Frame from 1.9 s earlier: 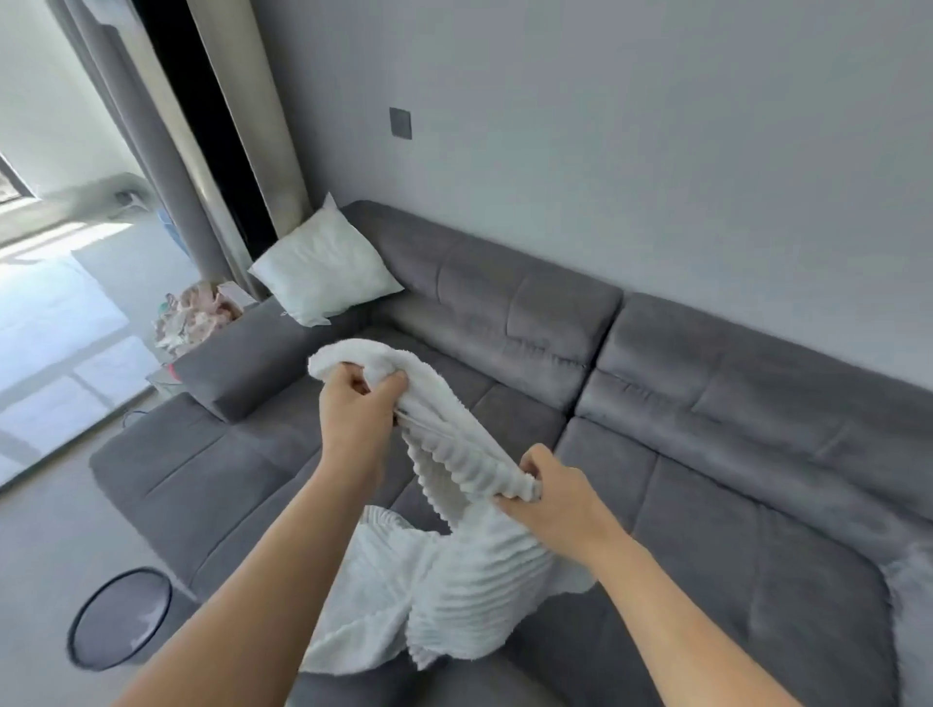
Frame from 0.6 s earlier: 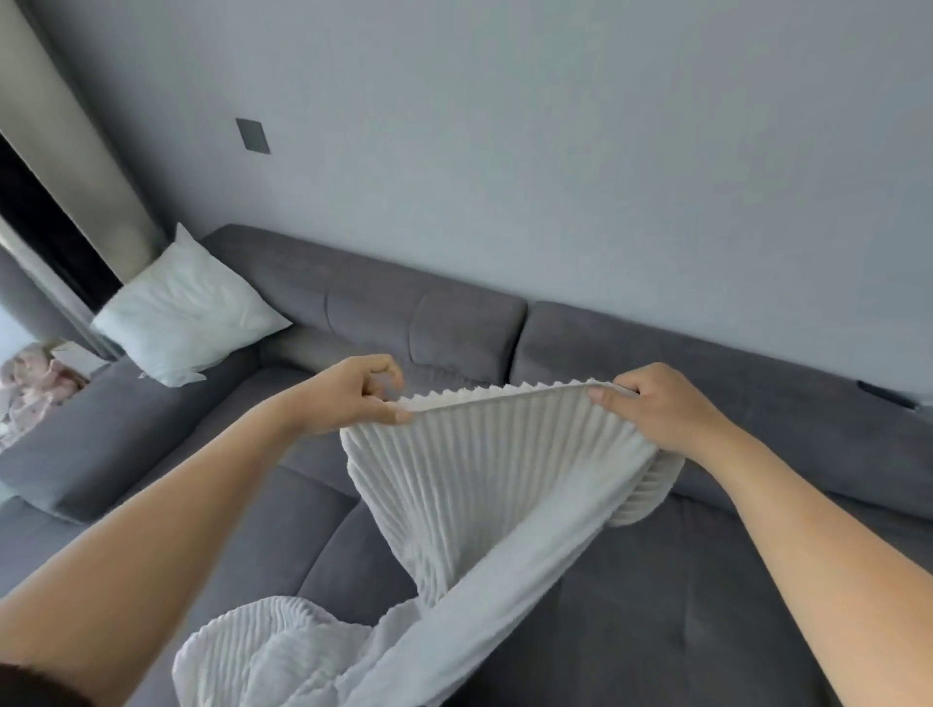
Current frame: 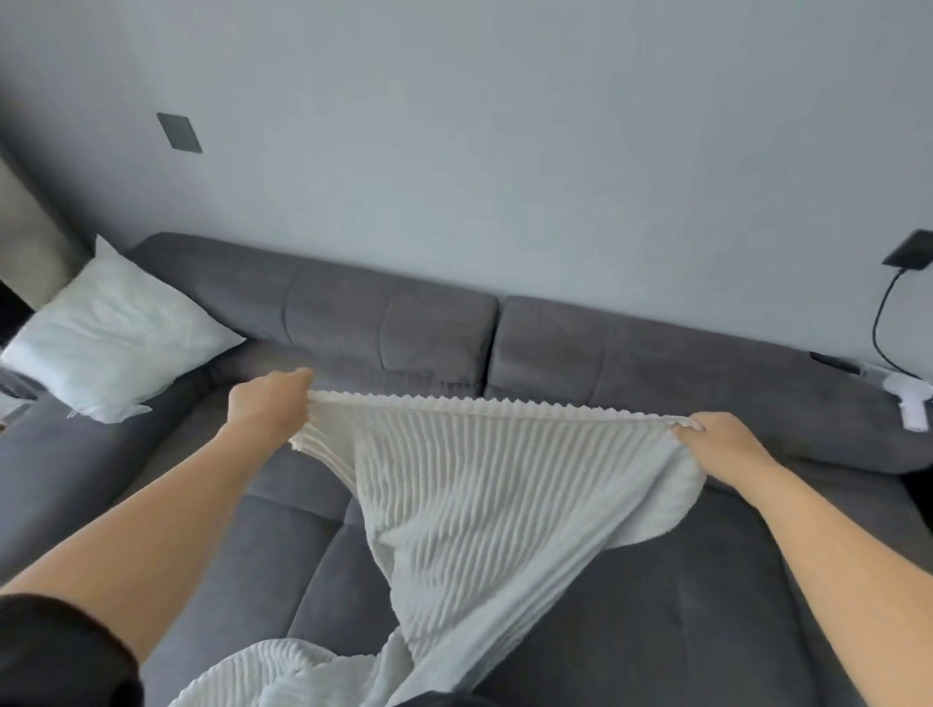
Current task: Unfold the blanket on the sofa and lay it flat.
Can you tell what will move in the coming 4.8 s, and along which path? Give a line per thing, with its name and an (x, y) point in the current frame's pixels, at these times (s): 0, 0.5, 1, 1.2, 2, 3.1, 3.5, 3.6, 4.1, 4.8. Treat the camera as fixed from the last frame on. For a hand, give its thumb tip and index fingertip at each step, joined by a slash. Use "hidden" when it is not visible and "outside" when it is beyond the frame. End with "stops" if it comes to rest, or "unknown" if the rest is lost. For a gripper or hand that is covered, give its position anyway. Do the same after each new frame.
white ribbed blanket: (466, 547) (430, 529) (436, 563) (438, 565) (660, 631) (732, 654) hidden hidden hidden (721, 659)
left hand: (283, 403)/(291, 399) (224, 333)/(246, 328) (206, 306)/(210, 334) (273, 297)/(288, 325) (637, 404)/(646, 409) (753, 499)/(748, 499) unknown
right hand: (675, 425)/(698, 443) (655, 411)/(699, 458) (698, 504)/(748, 545) (716, 560)/(744, 595) outside outside unknown

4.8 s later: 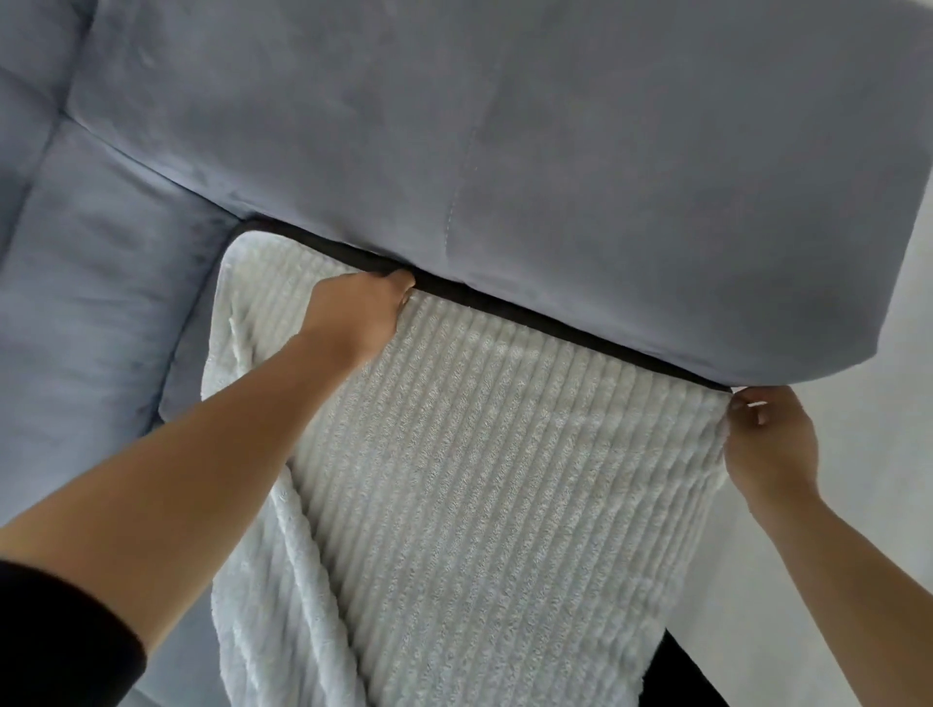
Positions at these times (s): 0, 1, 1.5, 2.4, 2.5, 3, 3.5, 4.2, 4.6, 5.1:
white ribbed blanket: (459, 518) (411, 514) (415, 515) (416, 471) (411, 475) (394, 484) (380, 482) (380, 484) (375, 480) (326, 535)
left hand: (397, 289)/(402, 282) (179, 569)/(192, 567) (210, 507)/(222, 489) (180, 413)/(186, 404) (172, 422)/(177, 405) (160, 403)/(168, 410) (172, 396)/(176, 409) (154, 410)/(151, 418) (160, 408)/(161, 418) (133, 487)/(129, 501)
right hand: (751, 414)/(736, 404) (262, 298)/(245, 294) (254, 270)/(246, 253) (238, 255)/(226, 237) (245, 255)/(226, 230) (247, 246)/(224, 220) (236, 243)/(226, 228) (233, 228)/(231, 219) (189, 282)/(187, 260) (184, 351)/(193, 330)

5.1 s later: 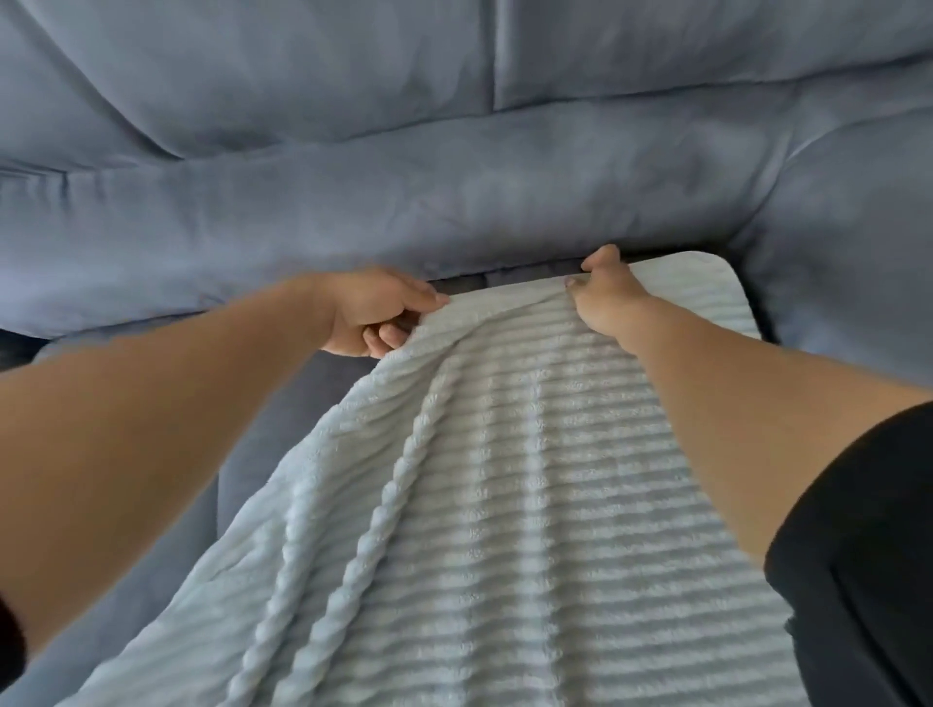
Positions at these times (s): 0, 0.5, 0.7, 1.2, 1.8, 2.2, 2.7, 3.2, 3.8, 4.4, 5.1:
white ribbed blanket: (481, 525) (497, 531) (495, 537) (407, 537) (417, 525) (355, 557) (320, 544) (314, 553) (244, 574) (233, 568) (169, 568)
left hand: (442, 307)/(436, 317) (429, 290)/(417, 302) (428, 290)/(419, 303) (326, 358)/(333, 367) (321, 304)/(310, 321) (303, 313)/(281, 330) (235, 313)/(216, 324) (245, 312)/(231, 322) (142, 379)/(127, 396) (161, 332)/(122, 345) (8, 385)/outside
right hand: (573, 273)/(588, 266) (581, 276)/(582, 266) (496, 282)/(490, 280) (494, 289)/(489, 280) (475, 269)/(489, 276) (371, 301)/(369, 300) (365, 297)/(366, 306) (280, 312)/(288, 308) (277, 312)/(287, 314) (275, 313)/(287, 319) (201, 340)/(199, 326)

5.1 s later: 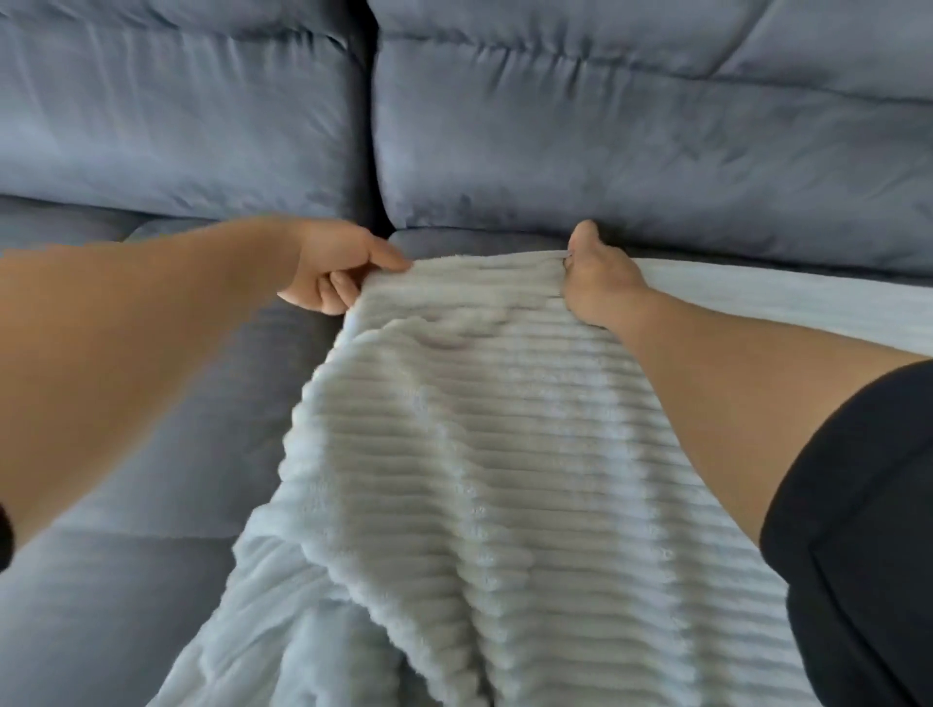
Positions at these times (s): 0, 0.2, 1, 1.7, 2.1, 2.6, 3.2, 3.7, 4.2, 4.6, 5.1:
white ribbed blanket: (532, 488) (510, 480) (510, 477) (509, 472) (496, 478) (474, 471) (454, 457) (447, 464) (484, 492) (662, 684) (662, 684)
left hand: (403, 266)/(396, 273) (402, 244)/(396, 243) (408, 277)/(420, 291) (407, 247)/(402, 242) (372, 244)/(389, 247) (311, 267)/(328, 286) (324, 230)/(299, 247) (319, 233)/(293, 241) (163, 394)/(166, 388) outside unknown
right hand: (582, 269)/(578, 254) (593, 258)/(584, 252) (591, 252)/(584, 256) (586, 245)/(580, 260) (482, 250)/(476, 244) (480, 251)/(474, 244) (465, 243)/(475, 247) (483, 242)/(472, 220) (415, 311)/(436, 267) outside unknown

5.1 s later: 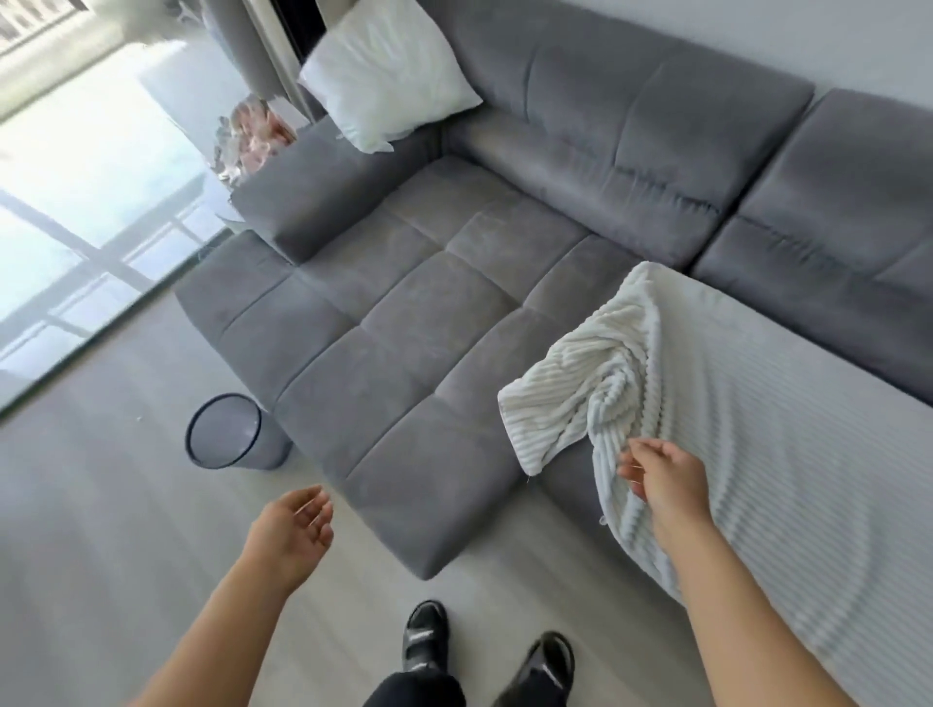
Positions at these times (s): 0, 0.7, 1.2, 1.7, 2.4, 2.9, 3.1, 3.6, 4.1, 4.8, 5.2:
white ribbed blanket: (736, 445) (736, 445) (736, 445) (736, 445) (722, 441) (698, 414) (693, 409) (693, 411) (686, 410) (661, 398) (649, 390)
left hand: (319, 497)/(326, 494) (144, 363)/(142, 364) (285, 309)/(287, 312) (493, 317)/(494, 322) (593, 272)/(597, 275) (647, 261)/(642, 261) (651, 260)/(654, 268) (643, 271)/(648, 272) (636, 255)/(644, 268) (626, 253)/(615, 254) (627, 246)/(620, 249)
right hand: (634, 446)/(627, 448) (405, 433)/(403, 430) (475, 441)/(472, 439) (605, 346)/(599, 344) (677, 274)/(675, 272) (683, 284)/(681, 283) (683, 285)/(681, 284) (687, 283)/(685, 284) (687, 286)/(684, 283) (639, 260)/(643, 257) (640, 261)/(635, 259)

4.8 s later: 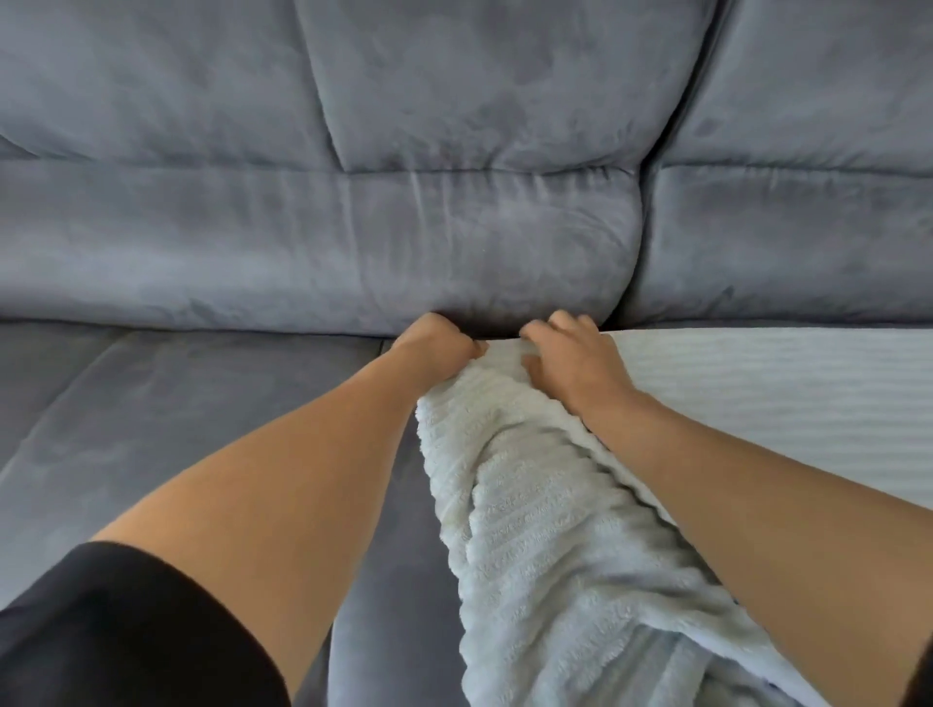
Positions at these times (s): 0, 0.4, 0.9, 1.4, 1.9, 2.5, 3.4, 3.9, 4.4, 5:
white ribbed blanket: (649, 518) (619, 516) (630, 514) (606, 508) (586, 506) (530, 498) (524, 490) (499, 498) (468, 504) (453, 491)
left hand: (486, 344)/(460, 355) (482, 331)/(466, 342) (460, 361)/(458, 358) (386, 355)/(392, 360) (336, 347)/(291, 350) (265, 338)/(274, 348) (233, 340)/(190, 347) (218, 329)/(187, 348) (133, 380)/(146, 367) (127, 405)/(128, 429)
right hand: (527, 349)/(524, 334) (528, 348)/(514, 347) (514, 340)/(510, 352) (516, 339)/(513, 347) (516, 337)/(510, 344) (423, 339)/(429, 349) (444, 346)/(421, 344) (352, 350)/(362, 336) (193, 330)/(205, 344) (171, 358)/(174, 369)

